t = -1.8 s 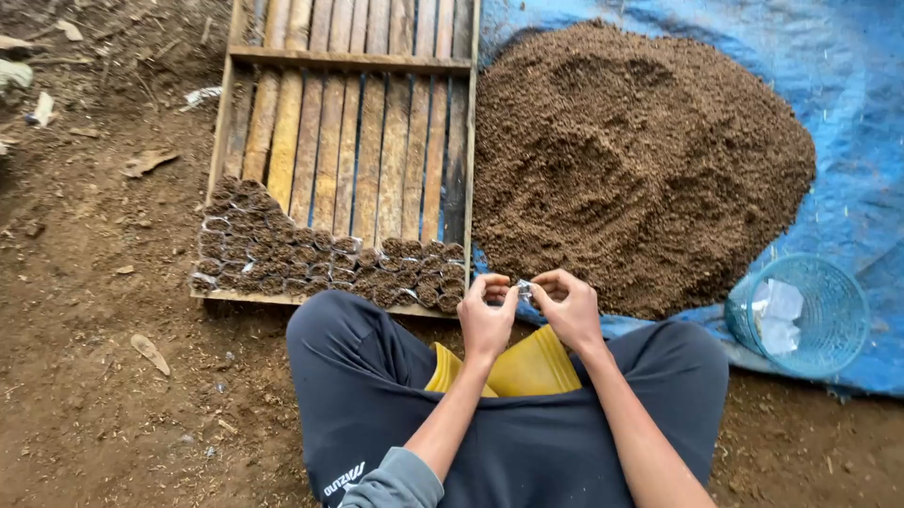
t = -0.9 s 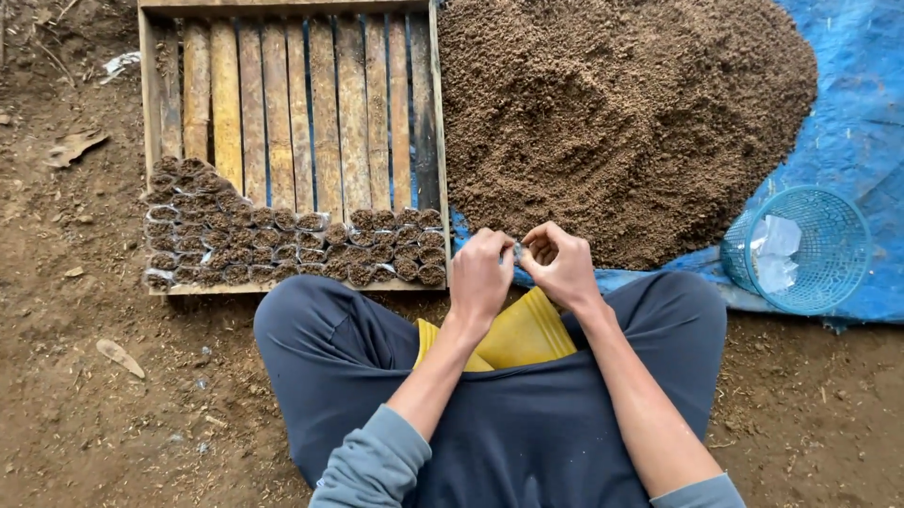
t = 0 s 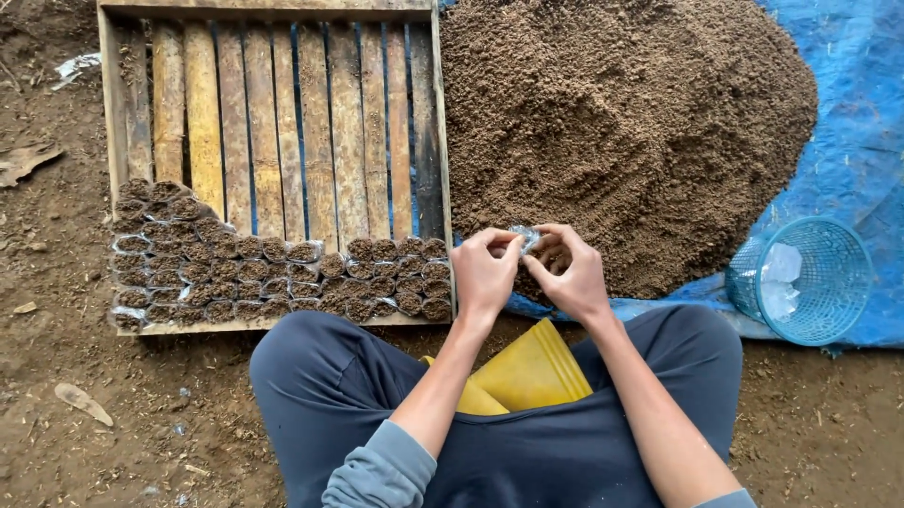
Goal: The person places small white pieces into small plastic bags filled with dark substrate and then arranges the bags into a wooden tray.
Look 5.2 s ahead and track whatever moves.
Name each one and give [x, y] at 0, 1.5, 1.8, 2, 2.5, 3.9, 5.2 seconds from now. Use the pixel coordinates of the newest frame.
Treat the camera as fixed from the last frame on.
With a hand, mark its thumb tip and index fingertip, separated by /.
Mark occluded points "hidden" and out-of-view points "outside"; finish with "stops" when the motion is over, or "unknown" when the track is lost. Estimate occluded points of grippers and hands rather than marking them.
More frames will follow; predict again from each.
small plastic seedling bag for soil: [524, 238] [508, 218] [501, 224] [511, 224] [505, 228] [515, 226] [526, 225]
left hand: [518, 240]/[520, 235] [493, 222]/[483, 208] [492, 221]/[493, 219] [498, 223]/[503, 222] [505, 223]/[508, 217] [499, 221]/[497, 204] [518, 230]/[519, 223]
right hand: [527, 260]/[534, 228] [534, 213]/[529, 196] [582, 172]/[562, 184] [582, 166]/[562, 181] [573, 165]/[550, 193] [528, 224]/[526, 220] [533, 229]/[533, 210]

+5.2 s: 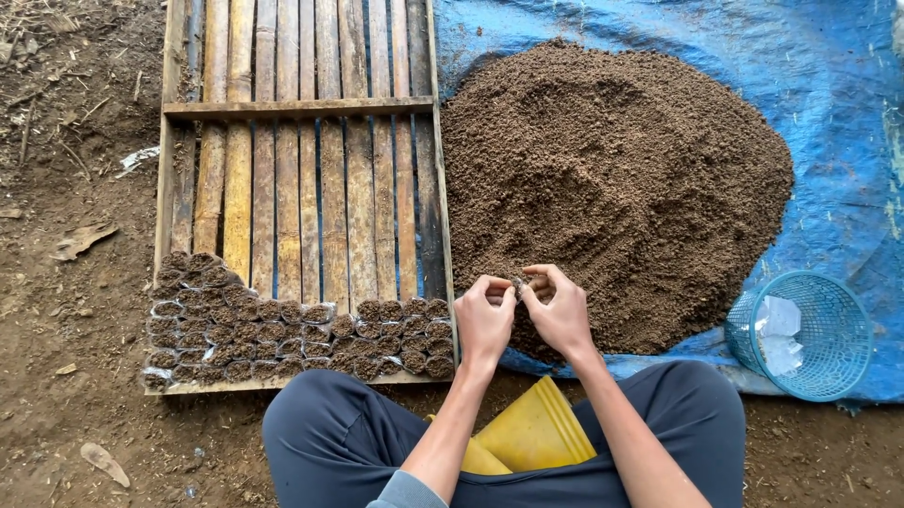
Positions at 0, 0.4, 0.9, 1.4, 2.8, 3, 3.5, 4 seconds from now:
left hand: [511, 291]/[512, 285] [514, 291]/[505, 276] [519, 289]/[508, 272] [518, 289]/[507, 273] [523, 298]/[515, 272] [518, 297]/[511, 269] [517, 299]/[508, 271] [516, 296]/[519, 309]
right hand: [525, 290]/[525, 273] [592, 255]/[627, 232] [567, 260]/[574, 244] [615, 240]/[587, 257] [529, 287]/[531, 284] [537, 293]/[537, 288] [535, 293]/[537, 288] [543, 262]/[550, 242]

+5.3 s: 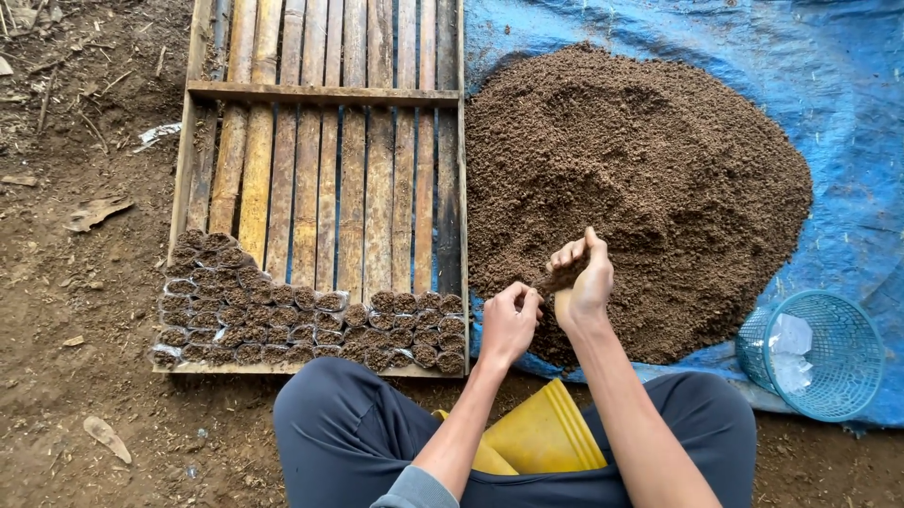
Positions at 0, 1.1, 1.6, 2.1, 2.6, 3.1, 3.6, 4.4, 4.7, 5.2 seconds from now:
small plastic seedling bag for soil: [538, 299] [536, 299] [536, 296] [540, 295] [535, 298] [538, 296] [535, 296] [534, 297] [534, 295] [408, 274]
left hand: [533, 292]/[542, 305] [529, 298]/[531, 315] [531, 299]/[530, 314] [535, 298]/[531, 314] [529, 294]/[527, 308] [534, 300]/[531, 315] [531, 294]/[523, 314] [526, 302]/[525, 316] [524, 300]/[525, 314] [383, 274]/[389, 289]
right hand: [593, 228]/[577, 258] [553, 295]/[553, 290] [545, 292]/[545, 288] [553, 293]/[549, 280] [543, 293]/[541, 281] [548, 295]/[547, 279] [537, 301]/[541, 285] [548, 298]/[547, 293] [548, 293]/[547, 291] [417, 277]/[417, 274]

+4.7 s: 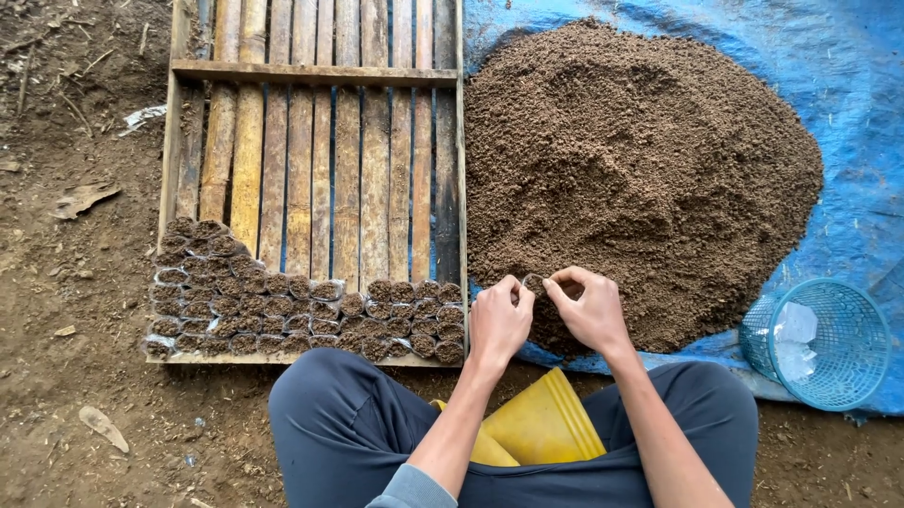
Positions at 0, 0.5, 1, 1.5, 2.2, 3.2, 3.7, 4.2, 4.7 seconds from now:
small plastic seedling bag for soil: [534, 285] [405, 264] [349, 284] [348, 284] [352, 287] stops
left hand: [523, 291]/[524, 306] [378, 265]/[384, 280] [328, 288]/[330, 301] [313, 280]/[321, 288] [320, 284]/[339, 282] [493, 352]/[491, 359] [498, 349]/[494, 355] [519, 359]/[504, 367] [526, 354]/[550, 348]
right hand: [548, 284]/[547, 282] [413, 268]/[412, 265] [349, 283]/[353, 283] [349, 274]/[341, 275] [352, 278]/[343, 281] [518, 289]/[511, 285] [512, 320]/[503, 301] [545, 310]/[538, 301] [577, 308]/[556, 294]

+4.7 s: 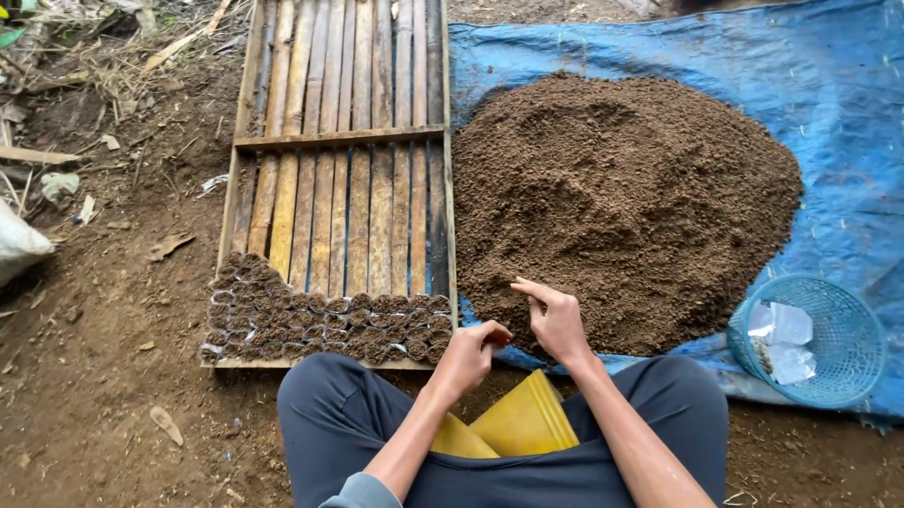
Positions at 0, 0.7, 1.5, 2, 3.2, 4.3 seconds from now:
left hand: [493, 344]/[512, 338] [528, 345]/[522, 337] [514, 332]/[513, 333] [506, 323]/[530, 312] [626, 325]/[635, 325] [638, 336]/[647, 333]
right hand: [532, 301]/[512, 289] [536, 284]/[548, 257] [532, 285]/[530, 275] [548, 275]/[540, 259] [755, 316]/[772, 303] [757, 321]/[773, 307]

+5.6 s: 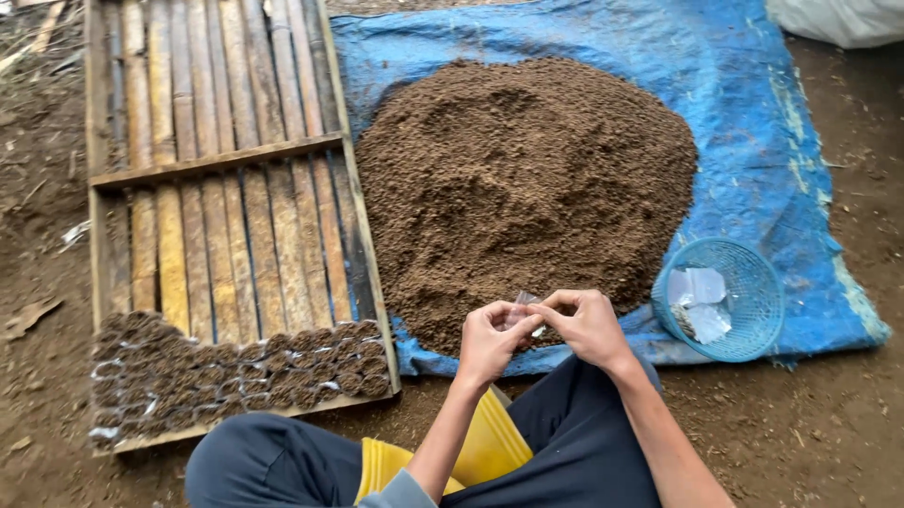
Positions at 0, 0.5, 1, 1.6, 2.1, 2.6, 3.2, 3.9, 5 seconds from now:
small empty clear plastic bag: [524, 310] [467, 300] [582, 311] [675, 303] [579, 296] [471, 329] [440, 348] [451, 273] [393, 204]
flat whitish plastic bags: [531, 313] [516, 297] [696, 286] [698, 285] stops
left hand: [540, 320]/[532, 313] [462, 295]/[478, 304] [580, 300]/[579, 323] [668, 294]/[668, 314] [581, 290]/[580, 303] [479, 327]/[476, 336] [444, 346]/[441, 351] [444, 262]/[448, 277] [397, 209]/[402, 219]
right hand: [532, 307]/[531, 316] [510, 287]/[515, 304] [689, 276]/[694, 307] [728, 267]/[719, 280] [590, 295]/[583, 287] [477, 323]/[478, 328] [454, 345]/[463, 345] [439, 362]/[454, 382] [401, 493]/[415, 499]

